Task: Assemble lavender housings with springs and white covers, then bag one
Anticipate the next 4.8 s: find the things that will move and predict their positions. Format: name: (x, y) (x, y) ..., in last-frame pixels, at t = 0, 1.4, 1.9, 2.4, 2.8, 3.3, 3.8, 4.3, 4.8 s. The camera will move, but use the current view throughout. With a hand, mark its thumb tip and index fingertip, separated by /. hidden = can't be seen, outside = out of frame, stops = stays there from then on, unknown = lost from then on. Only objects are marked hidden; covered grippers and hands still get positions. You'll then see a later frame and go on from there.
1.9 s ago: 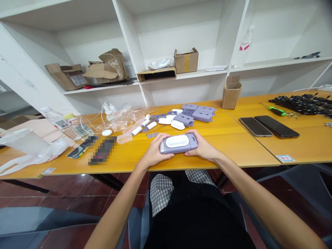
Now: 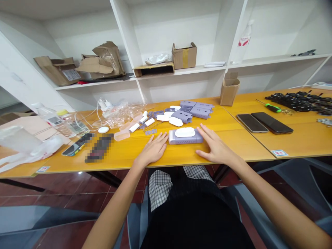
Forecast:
lavender housing with white oval cover: (185, 136) (223, 108) (216, 104) (213, 102) stops
lavender slotted housing: (200, 112) (200, 112) (200, 112) (200, 112) (200, 112) (200, 112) (201, 114) (205, 118) (204, 137)
right hand: (197, 151)/(197, 128) (226, 113)/(229, 107) (218, 112)/(221, 107) (216, 112)/(216, 108) (212, 118)/(211, 113) (212, 118)/(211, 112) (211, 120)/(207, 111) (215, 123)/(210, 118) (220, 139)/(210, 136)

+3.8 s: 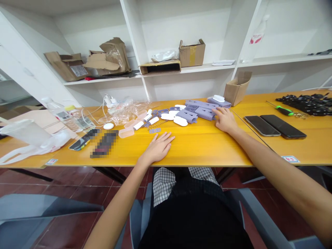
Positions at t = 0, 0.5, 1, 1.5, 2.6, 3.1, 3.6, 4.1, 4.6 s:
lavender slotted housing: (206, 113) (210, 118) (209, 137) (199, 136) (193, 135) stops
small white end piece: (139, 125) (139, 125) (139, 125) (139, 125) (139, 125) (147, 130) (155, 135) (165, 141) (171, 140)
left hand: (171, 144)/(175, 138) (171, 144)/(175, 138) (171, 144)/(175, 138) (171, 144)/(175, 138) (170, 144)/(172, 136) (139, 128)/(147, 122) unknown
right hand: (216, 121)/(212, 111) (220, 124)/(215, 118) (225, 140)/(215, 137) (216, 140)/(205, 136) (212, 140)/(209, 132) (212, 140)/(208, 133) (214, 141)/(207, 131) (195, 138)/(195, 126) (198, 143)/(195, 123)

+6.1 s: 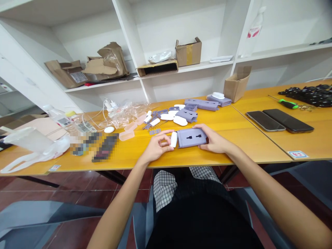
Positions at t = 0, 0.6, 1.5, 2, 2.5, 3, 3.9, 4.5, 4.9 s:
left hand: (175, 148)/(169, 146) (176, 150)/(171, 147) (176, 153)/(177, 143) (177, 154)/(175, 151) (175, 154)/(175, 151) (176, 154)/(174, 150) (178, 152)/(178, 143) (173, 141)/(168, 150) (173, 144)/(174, 141)
right hand: (201, 146)/(193, 129) (199, 150)/(192, 132) (199, 152)/(192, 136) (194, 155)/(188, 135) (195, 156)/(188, 135) (194, 154)/(188, 135) (194, 153)/(189, 134) (194, 149)/(191, 132) (193, 149)/(190, 132)

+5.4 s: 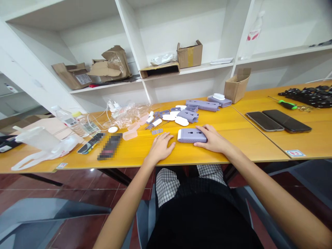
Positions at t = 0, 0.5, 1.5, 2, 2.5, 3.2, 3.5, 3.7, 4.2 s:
small flat gray plate: (157, 131) (157, 131) (157, 131) (162, 131) (168, 132) stops
left hand: (174, 143)/(173, 136) (172, 141)/(170, 135) (172, 142)/(169, 134) (171, 141)/(167, 133) (170, 141)/(166, 131) (162, 139)/(157, 131) (162, 139)/(159, 132) (162, 139)/(160, 128) (172, 144)/(175, 130)
right hand: (194, 143)/(193, 126) (195, 141)/(195, 125) (209, 140)/(209, 131) (209, 139)/(209, 131) (210, 139)/(210, 131) (209, 139)/(210, 130) (210, 139)/(209, 131) (210, 140)/(210, 131) (187, 121)/(188, 119)

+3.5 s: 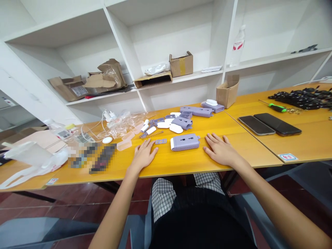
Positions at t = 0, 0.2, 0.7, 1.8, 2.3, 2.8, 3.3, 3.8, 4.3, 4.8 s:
lavender slotted housing: (186, 142) (186, 142) (186, 142) (191, 151) (184, 149) stops
white oval cover: (176, 128) (176, 128) (175, 128) (191, 136) (186, 137) (186, 139) (184, 142) stops
left hand: (157, 148)/(155, 141) (157, 149)/(155, 137) (166, 153)/(169, 139) (180, 161)/(180, 144) (175, 157)/(172, 142) stops
right hand: (204, 146)/(204, 137) (204, 147)/(204, 138) (181, 129)/(182, 126) (196, 141)/(197, 134) (193, 143)/(192, 136) (193, 146)/(190, 137) (190, 148)/(188, 139) (191, 148)/(189, 140) (190, 143)/(190, 140) (190, 151)/(186, 142)

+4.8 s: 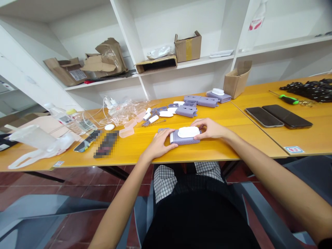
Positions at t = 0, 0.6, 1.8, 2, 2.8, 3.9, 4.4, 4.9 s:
right hand: (193, 140)/(190, 132) (191, 134)/(188, 130) (191, 131)/(194, 132) (192, 133)/(195, 133) (194, 133)/(194, 130) (192, 133)/(194, 134) stops

